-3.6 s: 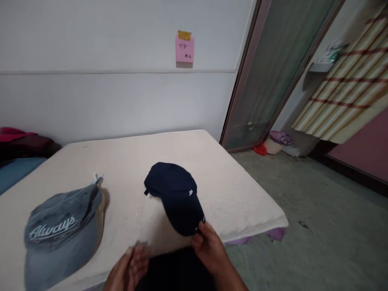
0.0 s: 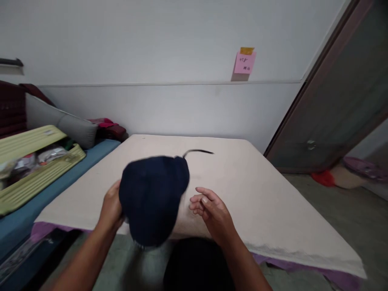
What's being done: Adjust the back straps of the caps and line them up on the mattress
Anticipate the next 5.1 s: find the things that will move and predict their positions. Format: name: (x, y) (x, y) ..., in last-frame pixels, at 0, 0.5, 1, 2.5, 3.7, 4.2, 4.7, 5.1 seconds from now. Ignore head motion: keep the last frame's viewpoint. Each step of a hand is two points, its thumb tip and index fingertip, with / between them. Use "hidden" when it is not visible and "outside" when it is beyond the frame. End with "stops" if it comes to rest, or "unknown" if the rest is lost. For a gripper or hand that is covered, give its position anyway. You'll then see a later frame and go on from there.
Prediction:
navy baseball cap: (152, 197) hidden hidden (146, 174) stops
right hand: (203, 198)/(198, 191) (209, 221)/(207, 219) (204, 224)/(202, 223) (266, 175)/(240, 195) (252, 215)/(245, 219) (240, 236)/(238, 240) (226, 225)/(222, 228) (221, 221)/(222, 229)

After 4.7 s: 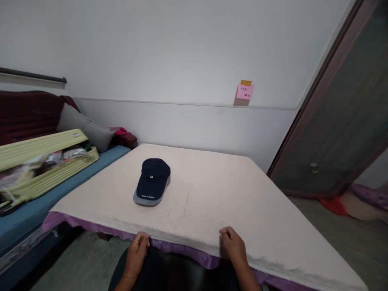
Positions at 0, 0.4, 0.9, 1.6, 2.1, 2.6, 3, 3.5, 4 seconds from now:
navy baseball cap: (153, 178) (153, 178) (154, 177) (153, 164) (201, 214) (206, 231) (211, 248) (207, 232) (206, 219)
left hand: (149, 236)/(149, 242) (141, 214)/(141, 216) (144, 196)/(145, 196) (157, 187)/(155, 184) (196, 235)/(194, 226) (202, 270)/(201, 260) (193, 227)/(204, 232) (191, 202)/(201, 204) (205, 198)/(203, 192)
right hand: (225, 232)/(222, 234) (221, 228)/(221, 236) (222, 227)/(222, 235) (223, 228)/(222, 234) (225, 220)/(214, 226) (230, 221)/(227, 226) (237, 232)/(231, 224) (235, 224)/(226, 212) (228, 196)/(219, 198)

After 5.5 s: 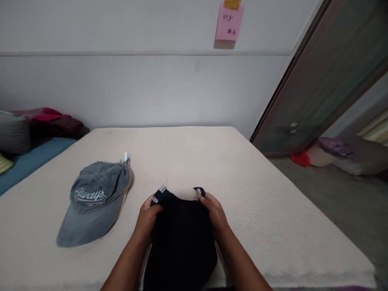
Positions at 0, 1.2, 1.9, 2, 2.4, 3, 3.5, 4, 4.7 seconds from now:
navy baseball cap: (181, 242) (182, 253) (184, 259) (184, 259) (187, 261) (187, 261) (187, 263) stops
left hand: (164, 208)/(165, 194) (177, 202)/(178, 199) (182, 207)/(182, 206) (182, 208)/(182, 207) (182, 209)/(182, 209) (182, 210)/(181, 210) (182, 211)/(182, 210) stops
right hand: (199, 195)/(198, 198) (194, 205)/(196, 209) (193, 211)/(191, 216) stops

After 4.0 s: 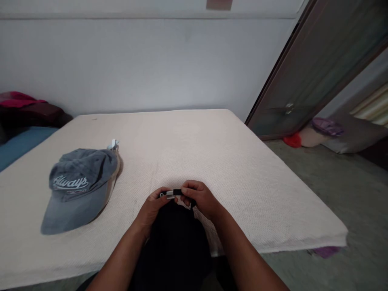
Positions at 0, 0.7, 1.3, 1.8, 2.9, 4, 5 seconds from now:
left hand: (173, 194)/(172, 191) (173, 195)/(171, 192) (173, 196)/(173, 193) (173, 196)/(172, 195) (173, 197)/(173, 195) (176, 201)/(172, 202) (178, 202)/(175, 202)
right hand: (182, 190)/(182, 197) (180, 192)/(181, 197) (179, 193)/(181, 200) (178, 194)/(182, 200) (182, 190)/(179, 191) (181, 196)/(180, 193) (179, 200)/(177, 197)

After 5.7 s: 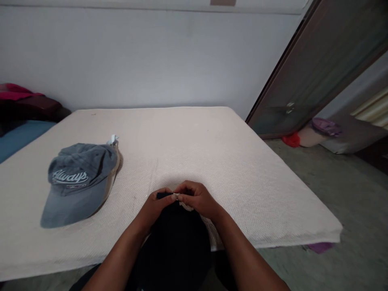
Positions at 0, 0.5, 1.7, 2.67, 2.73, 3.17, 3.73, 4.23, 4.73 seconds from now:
navy baseball cap: (176, 241) (175, 231) (157, 196) (248, 124) (245, 139) (247, 145) stops
left hand: (177, 195)/(175, 199) (156, 180)/(161, 185) (125, 174)/(125, 162) (153, 175)/(160, 172) (154, 176)/(160, 173) (152, 178)/(153, 176) (129, 187)/(125, 187) (104, 204)/(105, 198) (87, 209)/(100, 203)
right hand: (177, 197)/(176, 196) (182, 197)/(178, 201) (202, 210)/(190, 195) (269, 145)/(272, 143) (269, 149)/(272, 148) (267, 166)/(269, 165) (202, 180)/(201, 179) (168, 197)/(166, 198) (167, 198)/(163, 199)

